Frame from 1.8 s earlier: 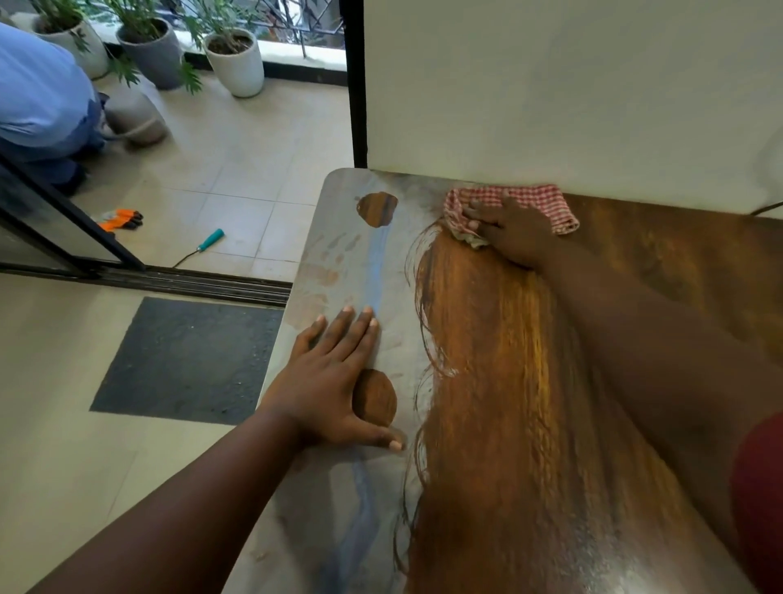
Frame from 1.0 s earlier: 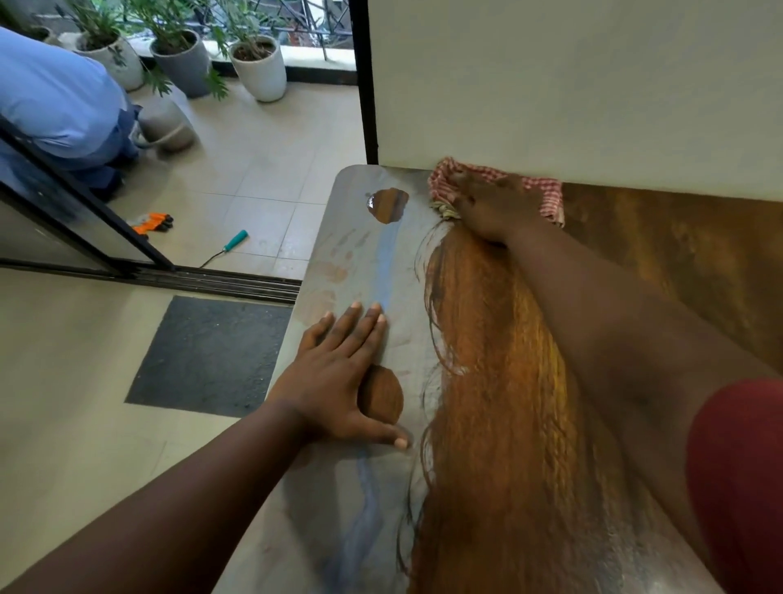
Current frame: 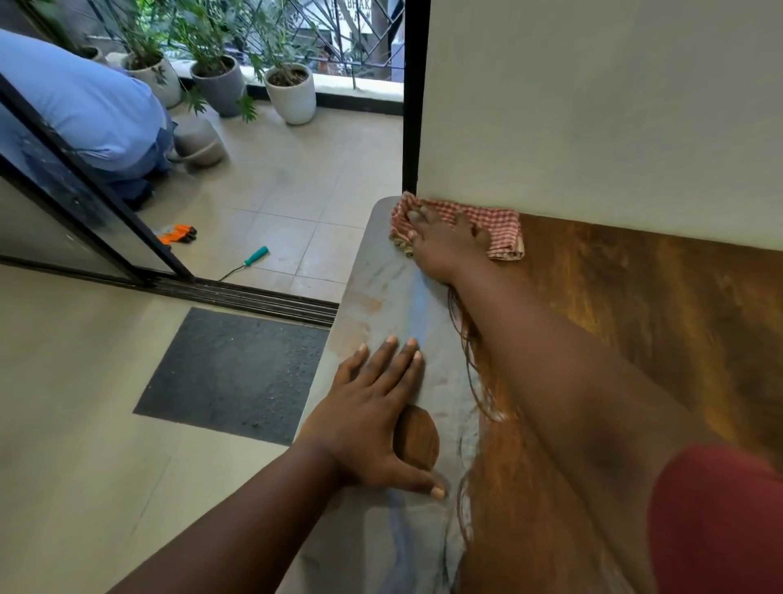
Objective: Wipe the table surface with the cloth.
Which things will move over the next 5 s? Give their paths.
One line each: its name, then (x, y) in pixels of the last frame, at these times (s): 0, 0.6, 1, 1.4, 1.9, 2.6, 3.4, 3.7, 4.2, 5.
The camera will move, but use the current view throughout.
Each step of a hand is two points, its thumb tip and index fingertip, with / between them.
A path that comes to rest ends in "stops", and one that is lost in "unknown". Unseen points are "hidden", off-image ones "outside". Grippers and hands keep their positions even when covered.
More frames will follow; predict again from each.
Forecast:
red and white checkered cloth: (460, 227) (452, 221) (458, 221) (418, 234) (412, 255) (439, 247) (449, 268) (419, 257) (457, 306) (506, 478)
left hand: (446, 485)/(425, 346) (442, 483)/(420, 344) (442, 482)/(420, 341) (442, 482)/(421, 342) (440, 481)/(418, 344) (440, 478)/(419, 343) (442, 480)/(420, 344) (441, 477)/(419, 342) (443, 480)/(403, 334) (405, 498)/(356, 371)
right hand: (414, 231)/(411, 209) (412, 237)/(405, 207) (412, 223)/(414, 195) (376, 246)/(367, 220) (379, 273)/(367, 246) (393, 259)/(390, 232) (413, 289)/(399, 260) (375, 278)/(365, 245) (411, 324)/(403, 288) (452, 505)/(434, 452)

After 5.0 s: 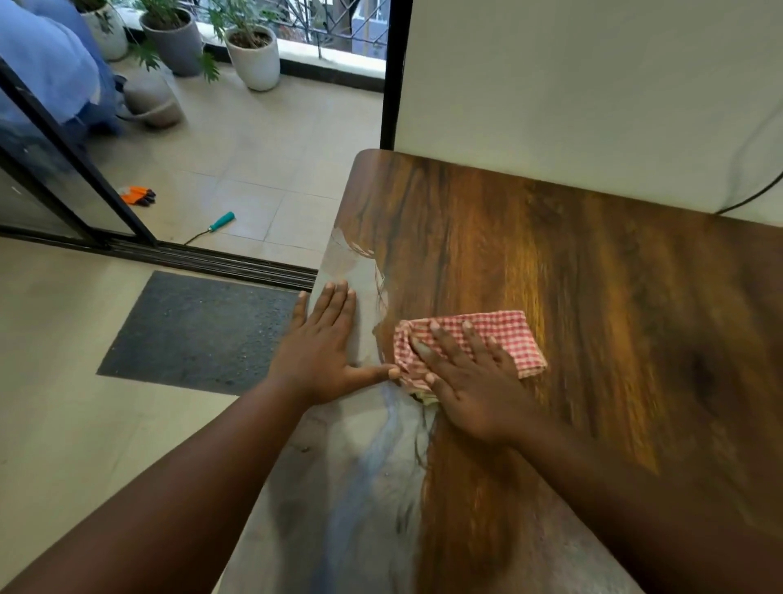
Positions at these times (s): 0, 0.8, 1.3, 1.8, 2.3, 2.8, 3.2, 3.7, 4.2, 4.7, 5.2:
red and white checkered cloth: (470, 349) (394, 249) (377, 232) (432, 341) (437, 390) (370, 305) (336, 368) (335, 391) (356, 423) (382, 474) outside
left hand: (395, 367)/(350, 284) (394, 358)/(338, 270) (392, 356)/(334, 268) (388, 364)/(341, 272) (343, 341)/(306, 283) (335, 401)/(296, 328) (231, 339)/(236, 336) (373, 328)/(371, 269) (373, 326)/(373, 271) (376, 333)/(373, 272) (368, 434)/(363, 353)
right hand: (429, 373)/(416, 335) (352, 263)/(342, 236) (338, 249)/(327, 225) (400, 383)/(382, 346) (392, 414)/(382, 371) (322, 319)/(317, 283) (286, 407)/(274, 363) (277, 431)/(269, 380) (295, 456)/(293, 401) (326, 501)/(321, 444) outside/(368, 565)

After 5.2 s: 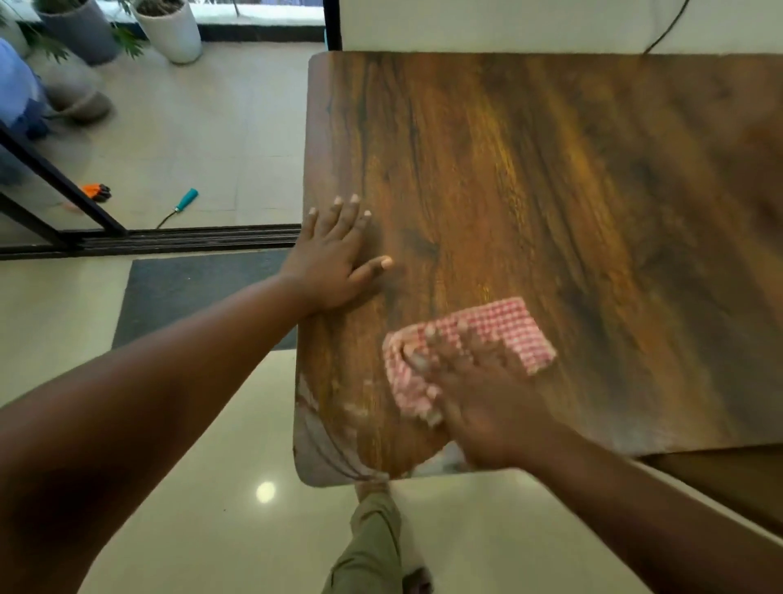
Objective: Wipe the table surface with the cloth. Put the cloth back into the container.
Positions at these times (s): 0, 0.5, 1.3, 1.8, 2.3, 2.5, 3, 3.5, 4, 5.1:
red and white checkered cloth: (467, 352) (412, 437) (341, 366) (385, 461) (495, 438) (425, 441) (410, 444) (523, 472) outside outside
left hand: (386, 258)/(364, 207) (360, 306)/(328, 255) (366, 291)/(337, 252) (374, 304)/(341, 254) (380, 313)/(346, 253) (381, 317)/(347, 255) (382, 336)/(340, 270) (452, 534)/(416, 411) outside/(482, 583) outside
right hand: (434, 385)/(411, 342) (373, 489)/(350, 439) (284, 410)/(272, 360) (352, 547)/(330, 497) (447, 466)/(432, 427) (360, 485)/(344, 431) (377, 522)/(343, 457) (530, 493)/(497, 435) outside/(508, 574) outside

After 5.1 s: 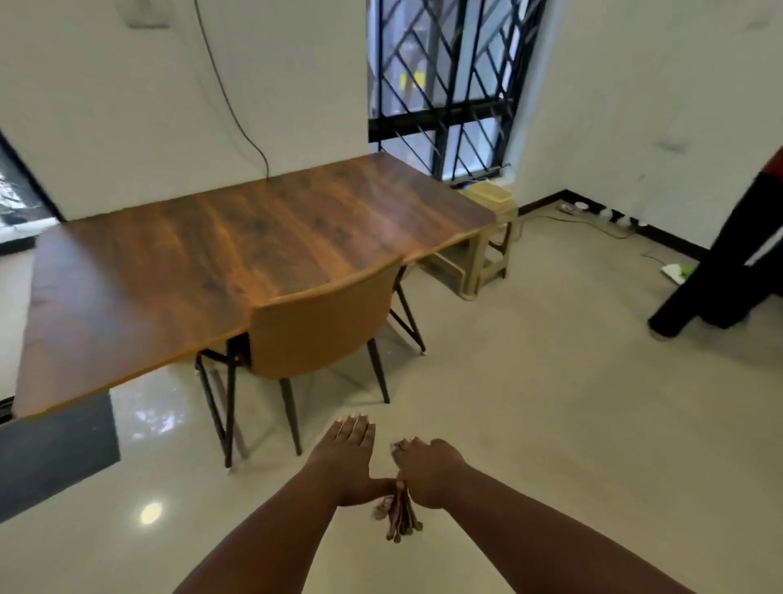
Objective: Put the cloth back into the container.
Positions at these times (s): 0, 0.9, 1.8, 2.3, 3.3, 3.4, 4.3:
red and white checkered cloth: (399, 508) (506, 415) (579, 318) (570, 269) (541, 183) (533, 179) (497, 176)
left hand: (401, 480)/(372, 415) (506, 399)/(489, 358) (581, 302)/(562, 279) (571, 262)/(559, 243) (534, 184)/(532, 188) (525, 178)/(524, 182) (488, 177)/(489, 180)
right hand: (402, 474)/(394, 438) (524, 398)/(514, 379) (591, 305)/(579, 300) (582, 258)/(571, 254) (556, 181)/(549, 184) (549, 178)/(540, 180) (505, 172)/(503, 174)

